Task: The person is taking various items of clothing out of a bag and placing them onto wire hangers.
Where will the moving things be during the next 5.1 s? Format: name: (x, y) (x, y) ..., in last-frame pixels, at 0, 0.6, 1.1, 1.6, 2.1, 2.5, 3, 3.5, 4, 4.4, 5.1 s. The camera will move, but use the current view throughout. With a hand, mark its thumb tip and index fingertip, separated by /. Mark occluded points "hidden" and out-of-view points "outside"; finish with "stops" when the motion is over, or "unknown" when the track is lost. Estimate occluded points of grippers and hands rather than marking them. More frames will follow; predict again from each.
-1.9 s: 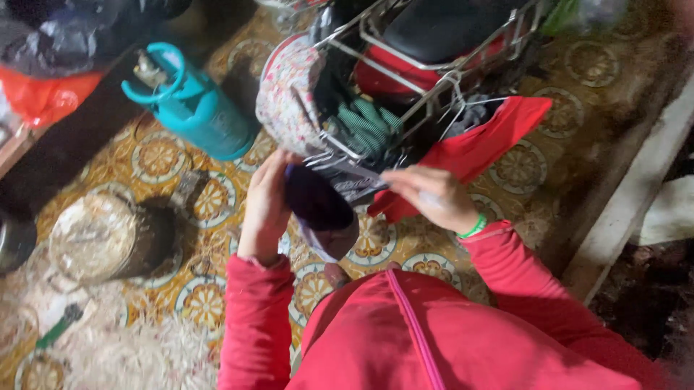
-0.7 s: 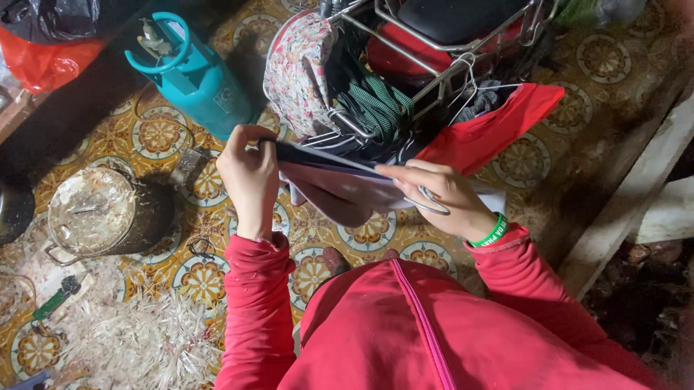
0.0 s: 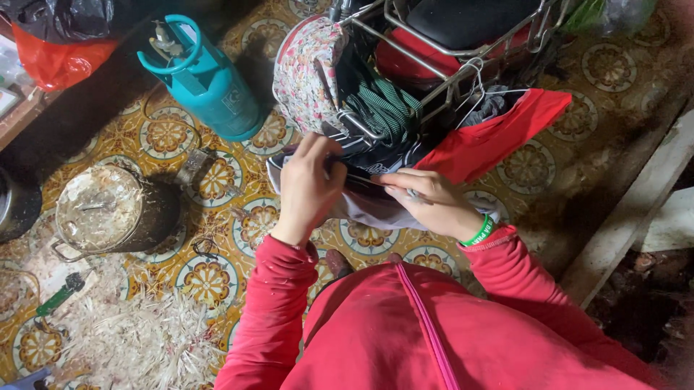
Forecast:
lavender garment with purple band: (374, 206) (423, 155) (596, 110) outside (652, 68) (579, 115) (529, 64) stops
silver wire hanger: (382, 184) (419, 116) (555, 112) (588, 63) (524, 97) (521, 102) (493, 85) stops
white shirt with dark striped collar: hidden (343, 160) (343, 160) (343, 160) (343, 160) (343, 160) (345, 174) (327, 165) (332, 161) (390, 165) (366, 142)
silver wire hanger: hidden hidden (341, 153) (341, 153) (341, 153) (341, 153) (358, 159) (347, 163) (362, 151) (396, 152) (389, 139)
left hand: (333, 163)/(333, 152) (325, 162)/(320, 155) (424, 171)/(426, 162) (453, 146)/(455, 142) (422, 172)/(420, 168) (399, 186)/(394, 178) (335, 166)/(332, 155) (307, 183)/(303, 181) (287, 158)/(284, 140) (273, 157)/(288, 157) (254, 145)/(255, 147)
right hand: (390, 190)/(379, 179) (470, 168)/(477, 134) (574, 190)/(575, 180) (579, 111)/(583, 106) (531, 128)/(531, 124) (524, 128)/(525, 111) (400, 213)/(397, 210) (397, 196)/(394, 189) (369, 153)/(383, 171) (432, 143)/(436, 157) (438, 141)/(437, 148)

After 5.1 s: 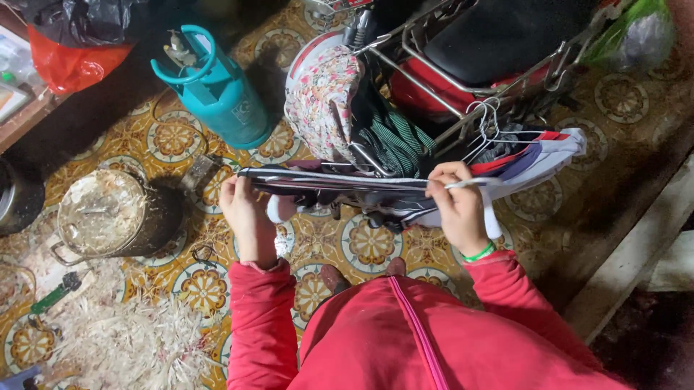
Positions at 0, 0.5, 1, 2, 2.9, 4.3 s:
white shirt with dark striped collar: (352, 197) (326, 210) (317, 227) (354, 207) (341, 213) (350, 231)
silver wire hanger: (380, 182) (409, 159) (410, 123) (407, 113) stops
left hand: (244, 176)/(246, 178) (296, 181)/(298, 177) (303, 198)/(297, 188) (339, 217)/(330, 180) (341, 198)/(346, 199) (307, 204)/(310, 196)
right hand: (429, 185)/(429, 191) (463, 116)/(446, 125) (446, 123)/(439, 122) (374, 185)/(365, 181) (360, 209)/(355, 207) (371, 210)/(366, 179)

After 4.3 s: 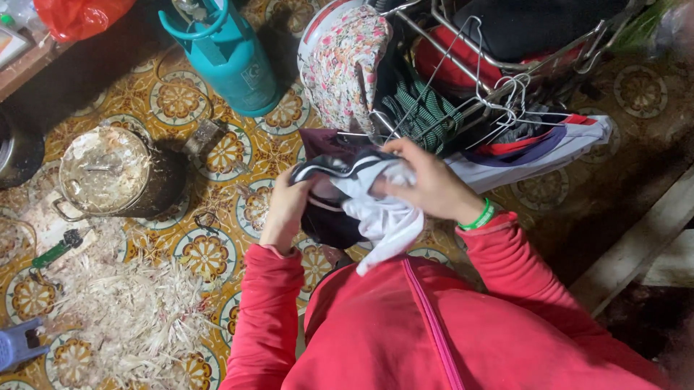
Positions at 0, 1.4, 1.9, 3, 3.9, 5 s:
white shirt with dark striped collar: (363, 206) (364, 203) (355, 196) (334, 149) (350, 161) (322, 174)
left hand: (316, 177)/(320, 169) (339, 202)/(340, 175) (330, 194)/(344, 178) (309, 161)/(322, 159) (342, 191)/(321, 156) (255, 142)/(252, 155)
right hand: (385, 187)/(382, 155) (396, 171)/(379, 158) (377, 171)/(379, 129) (380, 149)/(390, 82) (388, 122)/(366, 122) (377, 131)/(363, 131)

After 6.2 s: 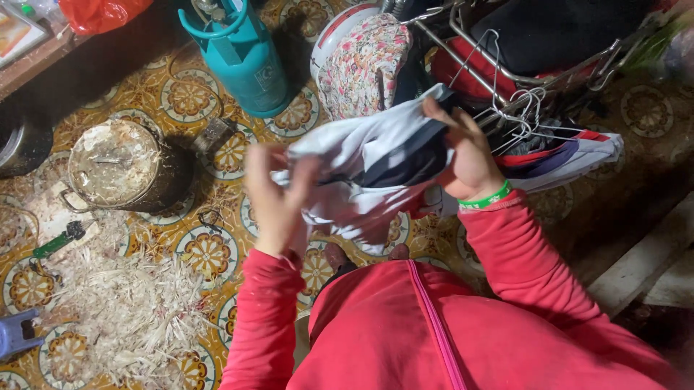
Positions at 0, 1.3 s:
white shirt with dark striped collar: (363, 173) (323, 142)
left hand: (314, 159)/(290, 153) (290, 169)/(297, 155)
right hand: (432, 104)/(419, 107) (341, 100)/(351, 46)

